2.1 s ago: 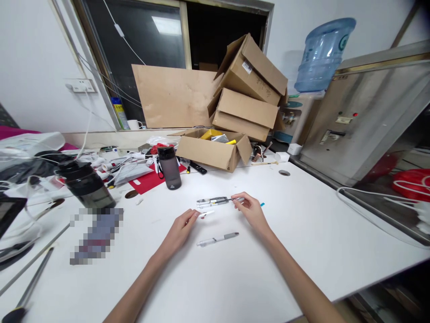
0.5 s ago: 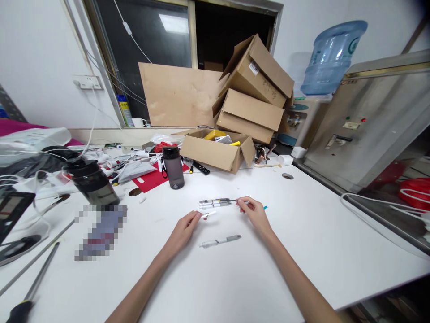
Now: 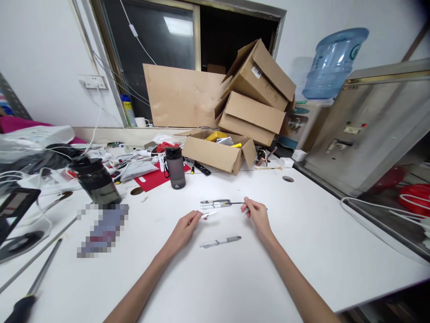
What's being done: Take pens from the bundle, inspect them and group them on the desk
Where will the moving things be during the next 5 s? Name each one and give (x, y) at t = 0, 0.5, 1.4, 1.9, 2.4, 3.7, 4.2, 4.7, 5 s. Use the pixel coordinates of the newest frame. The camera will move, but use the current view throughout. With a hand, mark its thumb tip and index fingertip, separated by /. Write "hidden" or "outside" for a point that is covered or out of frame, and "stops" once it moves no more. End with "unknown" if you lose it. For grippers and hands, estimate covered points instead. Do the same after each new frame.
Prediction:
thin pen refill: (232, 203) (233, 204) (231, 204) (227, 200) (227, 203) (225, 215) (224, 216) (224, 211) (222, 210)
right hand: (245, 197)/(242, 211) (245, 197)/(241, 212) (244, 198)/(242, 214) (241, 201)/(239, 206) (240, 203)/(238, 203) (231, 214)/(230, 220) (232, 211)/(229, 218) (240, 202)/(238, 205) (239, 203)/(238, 205)

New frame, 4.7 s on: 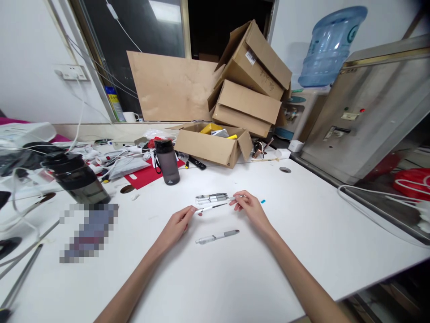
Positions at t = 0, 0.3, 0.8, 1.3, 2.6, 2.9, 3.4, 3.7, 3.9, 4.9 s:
white pen with gray grip: (207, 208) (206, 207) (207, 208) (210, 211) (211, 214) stops
left hand: (196, 208)/(200, 217) (194, 207)/(199, 216) (196, 208)/(201, 216) (200, 210)/(204, 219) (201, 212)/(204, 222) (201, 212)/(204, 222) (201, 211)/(204, 222) (201, 212)/(204, 223) (202, 212)/(204, 222) (204, 214)/(204, 225)
right hand: (236, 195)/(235, 198) (235, 195)/(234, 198) (233, 197)/(231, 200) (225, 205)/(223, 205) (224, 210)/(220, 208) (224, 211)/(219, 210) (225, 209)/(219, 211) (226, 208)/(220, 210) (225, 210)/(220, 210) (227, 207)/(222, 209)

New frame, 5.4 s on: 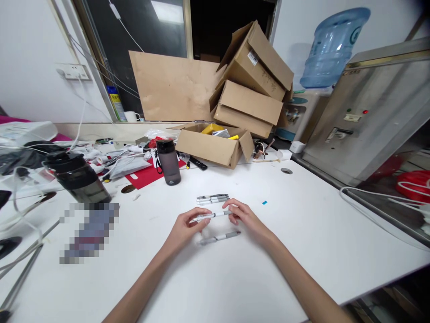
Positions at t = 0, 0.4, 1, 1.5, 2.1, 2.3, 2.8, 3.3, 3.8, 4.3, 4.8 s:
white pen with gray grip: (214, 215) (202, 231) (217, 223) (234, 205) (246, 204) (246, 205) (245, 206) (246, 205) (249, 204) stops
left hand: (210, 219)/(211, 216) (206, 211)/(209, 216) (215, 225)/(216, 234) (209, 221)/(213, 227) (205, 218)/(209, 225) stops
right hand: (229, 205)/(225, 210) (220, 220)/(215, 223) (220, 218)/(217, 219) (248, 189)/(244, 193) (259, 187)/(260, 192) (260, 189)/(263, 197) (261, 189)/(265, 197) (262, 189)/(266, 196) (265, 188)/(265, 194) (264, 190)/(264, 189) (264, 187)/(262, 189)

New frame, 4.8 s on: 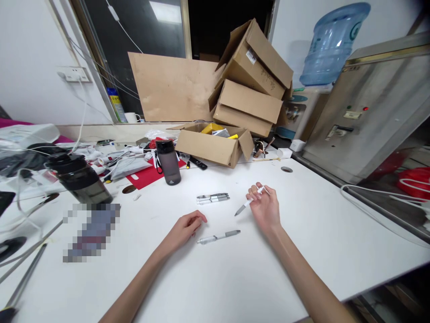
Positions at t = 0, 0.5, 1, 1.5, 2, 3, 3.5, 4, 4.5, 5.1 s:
white pen with gray grip: (249, 201) (230, 208) (215, 221) (214, 207) (215, 209) (215, 233) stops
left hand: (202, 218)/(206, 224) (206, 219)/(209, 222) (213, 221)/(212, 223) (201, 210)/(201, 214) (200, 212)/(200, 215) (197, 237)/(201, 236) (197, 238)/(201, 235) (198, 221)/(199, 219) (197, 213)/(196, 204) (199, 213)/(199, 203)
right hand: (263, 186)/(261, 188) (229, 209)/(225, 206) (222, 224)/(214, 222) (234, 199)/(229, 203) (233, 203)/(229, 206) (231, 228)/(228, 228) (231, 227)/(229, 228) (230, 219)/(229, 223) (234, 210)/(231, 196) (233, 210)/(230, 197)

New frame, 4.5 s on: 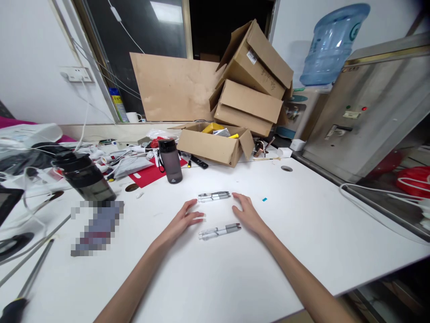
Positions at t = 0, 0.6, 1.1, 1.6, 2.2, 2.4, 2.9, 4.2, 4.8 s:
white pen with gray grip: (215, 198) (215, 198) (215, 201) (214, 205) (212, 214) stops
left hand: (199, 211)/(198, 202) (201, 210)/(201, 201) (198, 206)/(198, 199) (197, 207)/(198, 204) (205, 214)/(205, 213) (205, 215)/(206, 214) (205, 212)/(209, 217) (203, 210)/(202, 222) (203, 210)/(203, 222)
right hand: (235, 208)/(232, 194) (234, 208)/(231, 195) (236, 202)/(233, 196) (231, 203)/(230, 200) (223, 217)/(220, 218) (225, 212)/(222, 217) (229, 210)/(231, 220) (223, 213)/(220, 210) (223, 214)/(221, 211)

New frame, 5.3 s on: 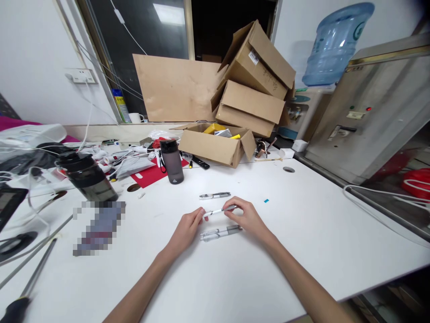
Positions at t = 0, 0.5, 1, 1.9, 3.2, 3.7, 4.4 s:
thin pen refill: hidden (222, 205) (221, 202) (223, 209) (229, 199) (225, 194) (227, 195)
right hand: (227, 211)/(224, 211) (231, 204)/(228, 201) (236, 199)/(235, 197) (229, 205)/(228, 212) (240, 192)/(240, 206) (239, 195)/(238, 200) (239, 196)/(237, 196)

